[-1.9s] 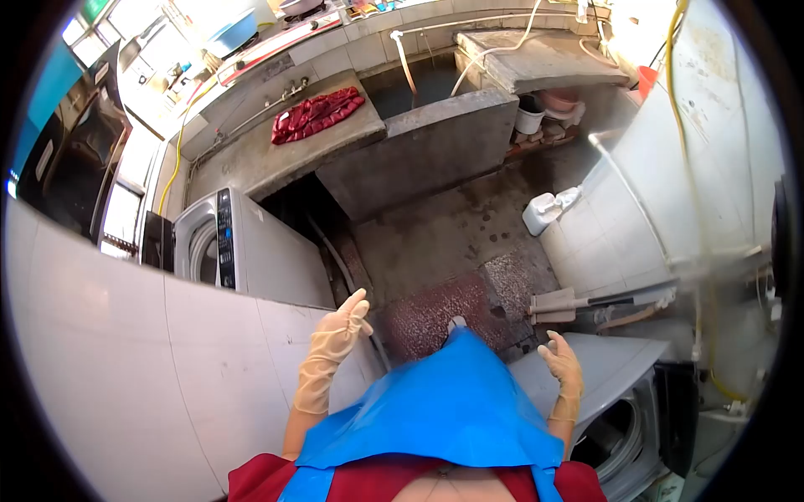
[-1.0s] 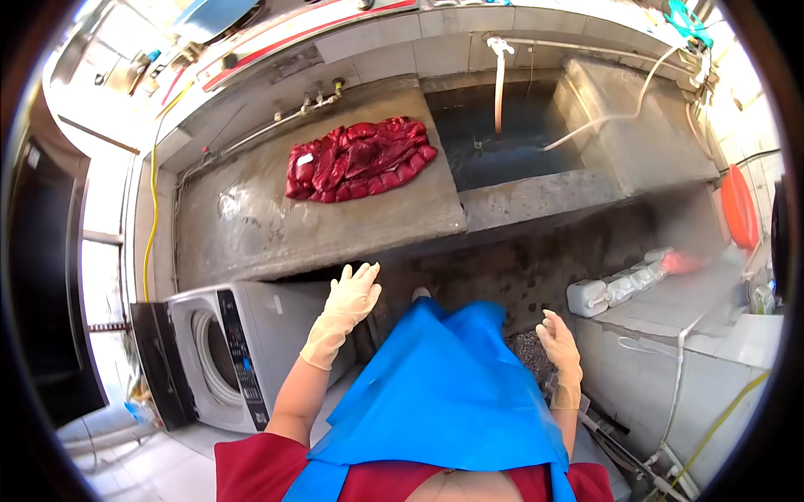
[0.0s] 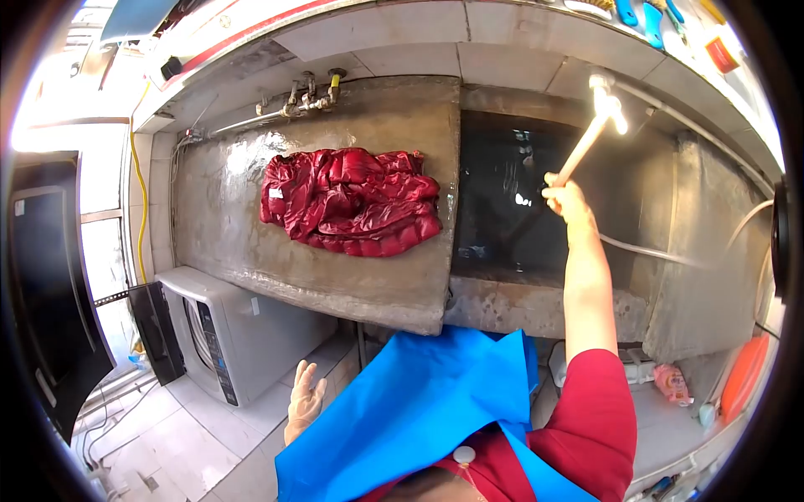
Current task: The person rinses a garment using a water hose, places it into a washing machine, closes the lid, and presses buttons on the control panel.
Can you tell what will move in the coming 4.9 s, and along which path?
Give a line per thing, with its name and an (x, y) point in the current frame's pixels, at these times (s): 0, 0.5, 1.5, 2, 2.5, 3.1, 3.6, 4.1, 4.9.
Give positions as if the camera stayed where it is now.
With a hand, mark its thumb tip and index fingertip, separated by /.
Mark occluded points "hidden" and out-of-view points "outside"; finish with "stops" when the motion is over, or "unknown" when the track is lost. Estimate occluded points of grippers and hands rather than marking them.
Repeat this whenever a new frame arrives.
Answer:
dark red puffer jacket: (350, 201) (350, 201) (350, 201) (350, 201) (350, 201) (350, 201) (345, 197) (339, 208) (333, 191)
pink water hose: (563, 178) (558, 213) (547, 196) (581, 235) (541, 254) (529, 256) (555, 265) (556, 272) (559, 264)
left hand: (322, 383)/(314, 367) (504, 288)/(516, 306) (480, 259)/(488, 269) (494, 239)/(490, 227) (427, 262)/(401, 241) (391, 250)/(392, 239) (426, 172)/(414, 160) (431, 251)/(428, 193) (418, 194)/(410, 153)
right hand: (544, 189)/(547, 178) (538, 240)/(538, 230) (517, 219)/(521, 217) (571, 253)/(573, 249) (633, 115)/(625, 117) (426, 274)/(411, 239) (462, 293)/(454, 260) (466, 292)/(459, 261) (469, 281)/(464, 247)

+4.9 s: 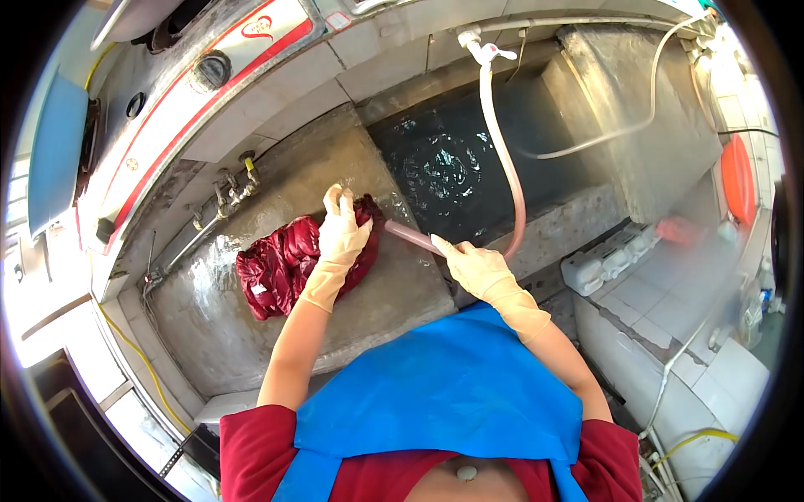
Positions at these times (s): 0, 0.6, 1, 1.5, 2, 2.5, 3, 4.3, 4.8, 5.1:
left hand: (373, 220)/(347, 190) (402, 244)/(393, 215) (395, 224)/(384, 216) (400, 232)/(381, 208) (402, 228)/(398, 209) (409, 225)/(394, 221) (401, 225)/(393, 214) (391, 244)/(376, 204) (377, 253)/(354, 226) (403, 232)/(363, 202)

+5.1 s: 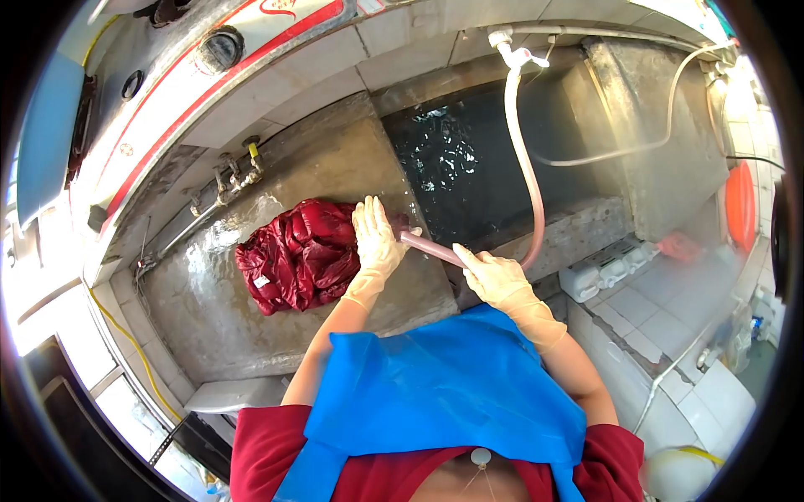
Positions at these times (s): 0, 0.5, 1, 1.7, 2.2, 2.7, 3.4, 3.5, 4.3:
pink water hose: (539, 217) (534, 210) (534, 208) (531, 210) (537, 208) (533, 213) (510, 220) (510, 219) (507, 209)
left hand: (413, 232)/(374, 198) (412, 218)/(395, 204) (407, 215)/(394, 208) (412, 251)/(413, 211) (412, 227)/(407, 217) (404, 234)/(398, 201) (377, 262)/(365, 214) (385, 256)/(371, 208) (379, 235)/(362, 209)
right hand: (470, 273)/(458, 245) (464, 267)/(454, 241) (465, 263)/(455, 237) (459, 263)/(450, 236) (466, 264)/(459, 238) (461, 265)/(453, 237) (437, 276)/(425, 249) (435, 276)/(422, 249) (431, 259)/(422, 232)

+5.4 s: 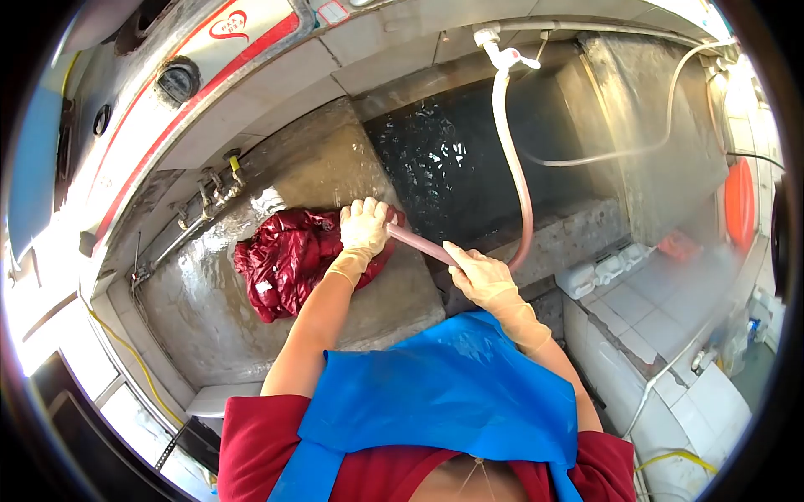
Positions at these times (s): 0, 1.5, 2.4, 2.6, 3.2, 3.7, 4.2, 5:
dark red puffer jacket: (308, 255) (311, 257) (327, 256) (327, 255) (326, 250) (335, 252) (342, 255) (347, 253)
pink water hose: (528, 217) (487, 228) (483, 225) (480, 222) (483, 212) (502, 221) (506, 222) (510, 214)
left hand: (392, 220)/(383, 209) (249, 253)/(245, 250) (356, 256)/(342, 221) (356, 246)/(339, 221) (346, 246)/(328, 213) (331, 255)/(319, 237) (376, 252)/(361, 212) (376, 235)/(363, 219)
right hand: (455, 270)/(449, 243) (405, 280)/(394, 254) (399, 280)/(388, 252) (396, 277)/(385, 250) (399, 268)/(389, 240) (424, 277)/(416, 250) (429, 277)/(422, 250) (432, 270)/(427, 243)

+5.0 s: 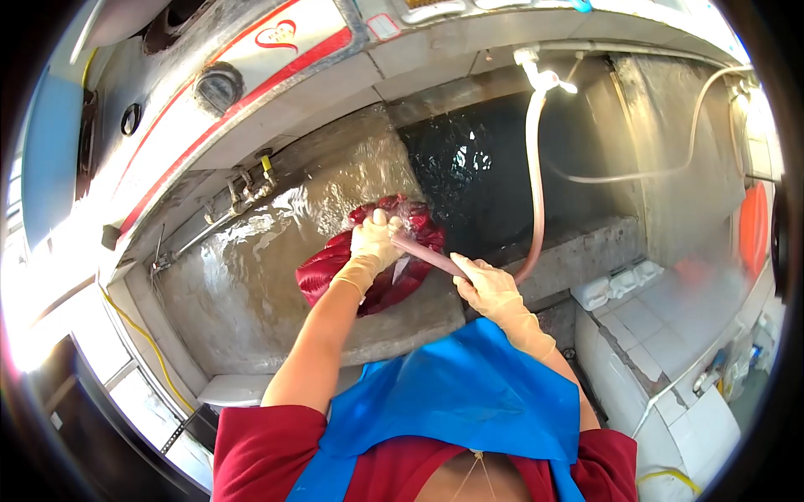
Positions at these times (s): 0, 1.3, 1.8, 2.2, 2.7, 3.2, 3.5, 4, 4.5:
dark red puffer jacket: (376, 257) (367, 252) (379, 255) (386, 259) (388, 261) (391, 265) (376, 259) (360, 258) (360, 259)
pink water hose: (538, 233) (568, 238) (564, 240) (559, 238) (567, 242) (566, 246) (563, 247) (552, 237) (550, 226)
left hand: (405, 242)/(393, 225) (425, 238)/(415, 215) (374, 217)/(353, 213) (442, 271)/(426, 229) (443, 251)/(434, 238) (399, 238)/(392, 218) (370, 226)/(362, 215) (432, 241)/(419, 196) (427, 228)/(410, 209)
right hand: (460, 281)/(456, 255) (502, 281)/(501, 258) (494, 286)/(490, 262) (490, 286)/(487, 261) (501, 291)/(499, 265) (498, 291)/(494, 267) (494, 292)/(490, 268) (478, 280)/(474, 257) (474, 275)/(471, 252)

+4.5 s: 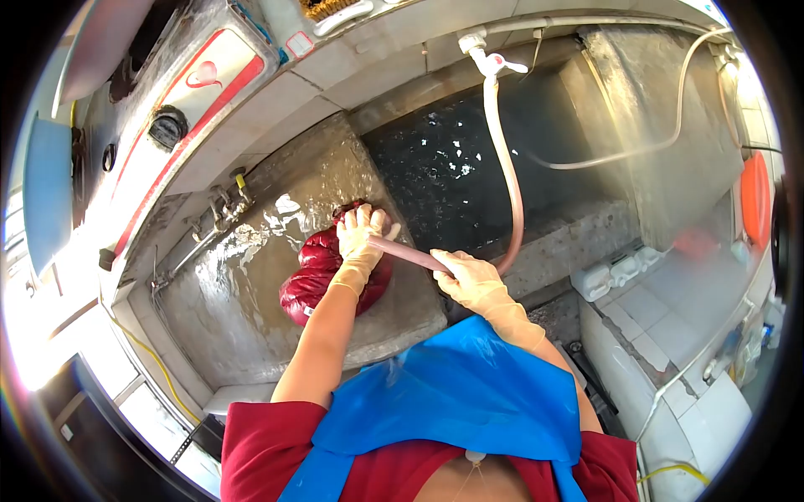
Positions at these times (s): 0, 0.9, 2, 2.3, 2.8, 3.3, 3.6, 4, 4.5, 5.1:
dark red puffer jacket: (333, 266) (337, 268) (337, 278) (334, 276) (318, 265) (329, 259) (334, 249) stops
pink water hose: (518, 218) (531, 224) (509, 236) (480, 255) (494, 274) (511, 248) (520, 243) (526, 233) (533, 235) (532, 238)
left hand: (396, 230)/(380, 214) (398, 226)/(365, 191) (321, 287)/(285, 276) (311, 301)/(302, 294) (339, 290)/(309, 267) (387, 267)/(365, 209) (393, 249)/(385, 209) (389, 235)/(375, 210) (386, 237)/(368, 205) (387, 253)/(379, 210)
right hand: (440, 275)/(436, 252) (457, 277)/(454, 254) (434, 293)/(429, 268) (401, 315)/(394, 290) (422, 309)/(420, 280) (438, 298)/(436, 272) (446, 295)/(444, 269) (452, 287)/(450, 263) stops

